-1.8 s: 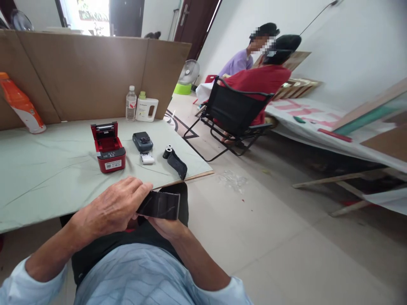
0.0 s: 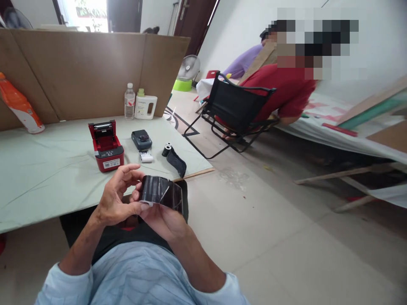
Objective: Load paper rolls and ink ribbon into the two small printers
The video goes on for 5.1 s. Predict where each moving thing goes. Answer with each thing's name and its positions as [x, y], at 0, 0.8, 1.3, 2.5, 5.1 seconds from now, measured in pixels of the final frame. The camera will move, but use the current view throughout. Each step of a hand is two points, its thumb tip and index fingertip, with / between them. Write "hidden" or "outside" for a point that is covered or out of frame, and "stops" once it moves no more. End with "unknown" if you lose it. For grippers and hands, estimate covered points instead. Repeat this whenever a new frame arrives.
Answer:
black ink ribbon roll with white core: [156, 191] [160, 195] [161, 202] [157, 186] [155, 194]
left hand: [149, 208]/[140, 168] [149, 208]/[150, 169] [140, 206]/[164, 188] [151, 199]/[140, 170] [146, 211]/[147, 171]
right hand: [154, 194]/[140, 185] [157, 196]/[142, 186] [149, 200]/[145, 194] [151, 183]/[143, 182] [148, 198]/[141, 195]

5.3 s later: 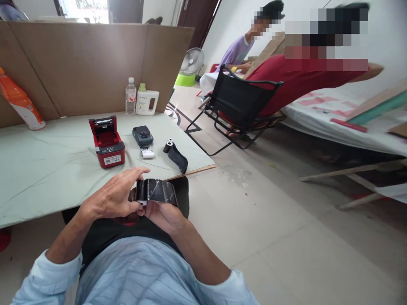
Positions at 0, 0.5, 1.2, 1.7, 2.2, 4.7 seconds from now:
black ink ribbon roll with white core: [153, 191] [153, 188] [149, 193] [153, 197] [153, 204] [156, 218]
left hand: [140, 206]/[152, 173] [146, 204]/[142, 168] [142, 206]/[152, 178] [141, 210]/[142, 172] [140, 208]/[154, 179] [151, 242]/[145, 188]
right hand: [144, 193]/[139, 191] [146, 186]/[137, 187] [142, 194]/[141, 196] [152, 199]/[135, 196] [148, 205]/[138, 201] [163, 215]/[136, 220]

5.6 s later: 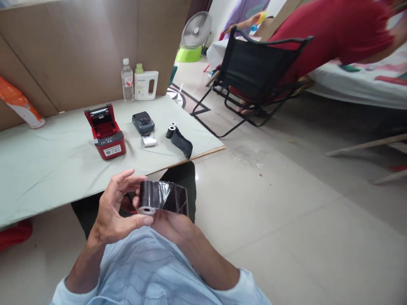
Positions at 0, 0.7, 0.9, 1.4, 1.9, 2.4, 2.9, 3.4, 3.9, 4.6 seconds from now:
black ink ribbon roll with white core: [156, 197] [154, 192] [154, 194] [155, 186] [155, 186] [151, 183] [149, 182] [150, 178] [152, 167] [147, 156]
left hand: [151, 218]/[135, 174] [144, 209]/[144, 172] [146, 209]/[141, 172] [151, 204]/[141, 161] [143, 198]/[157, 170] [143, 199]/[141, 158] [136, 193]/[148, 158] [140, 191]/[140, 156] [140, 181]/[142, 142] [136, 173]/[140, 142]

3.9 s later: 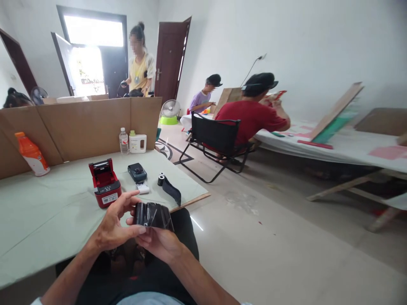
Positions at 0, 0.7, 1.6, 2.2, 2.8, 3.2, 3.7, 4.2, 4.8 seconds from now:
black ink ribbon roll with white core: [149, 215] [145, 205] [140, 205] [141, 209] [140, 210] [140, 215] [134, 213] [136, 209] [137, 211]
left hand: [140, 229]/[141, 192] [136, 222]/[139, 192] [131, 218]/[142, 195] [130, 222]/[143, 197] [132, 225]/[138, 195] [130, 230]/[139, 206] [126, 225]/[135, 202] [131, 224]/[132, 195] [132, 224]/[133, 197]
right hand: [142, 221]/[132, 214] [136, 210]/[131, 208] [133, 206]/[134, 209] [132, 211]/[136, 217] [132, 214]/[133, 216] [131, 219]/[135, 222] [126, 217]/[131, 220] [127, 212]/[126, 213] [129, 211]/[127, 212]

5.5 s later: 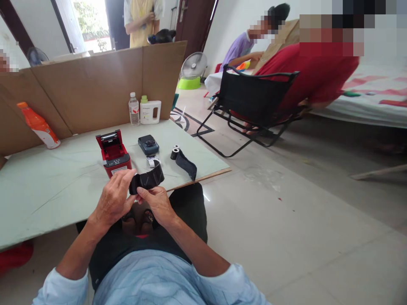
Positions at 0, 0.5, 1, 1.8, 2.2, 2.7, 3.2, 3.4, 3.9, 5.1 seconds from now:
black ink ribbon roll with white core: [143, 180] [141, 186] [137, 161] [118, 155] [105, 160] [110, 161] [117, 164] [116, 167] [120, 175] [140, 189]
left hand: [133, 190]/[140, 170] [134, 194]/[133, 171] [104, 158]/[106, 153] [117, 164]/[114, 150] [102, 162]/[106, 153] [104, 159]/[113, 155] [111, 162]/[122, 155] [111, 164]/[123, 157] [115, 173]/[129, 161] [137, 202]/[138, 181]
right hand: [135, 188]/[137, 200] [136, 192]/[140, 203] [133, 167]/[138, 172] [113, 163]/[114, 164] [142, 153]/[137, 145] [141, 149]/[136, 138] [128, 173]/[116, 155] [133, 166]/[122, 159] [130, 185]/[123, 158] [138, 190]/[134, 181]

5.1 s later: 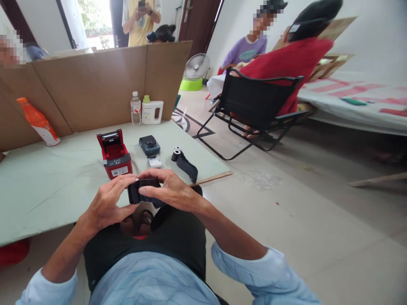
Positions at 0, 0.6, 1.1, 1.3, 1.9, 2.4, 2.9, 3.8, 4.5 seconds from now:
black ink ribbon roll with white core: [141, 191] [133, 196] [125, 179] [124, 183] [126, 179] [130, 191] [131, 197] [136, 200] [139, 188]
left hand: [138, 204]/[140, 183] [125, 200]/[137, 194] [116, 180]/[127, 178] [113, 177]/[122, 173] [114, 174]/[122, 170] [123, 189]/[133, 174] [124, 197]/[132, 175] [128, 206]/[133, 177] [136, 204]/[125, 170]
right hand: [140, 192]/[135, 183] [134, 200]/[125, 193] [142, 176]/[139, 172] [134, 194]/[136, 194] [130, 187]/[128, 182] [129, 197]/[124, 180] [127, 200]/[123, 189] [134, 209]/[127, 194] [137, 185]/[125, 199]

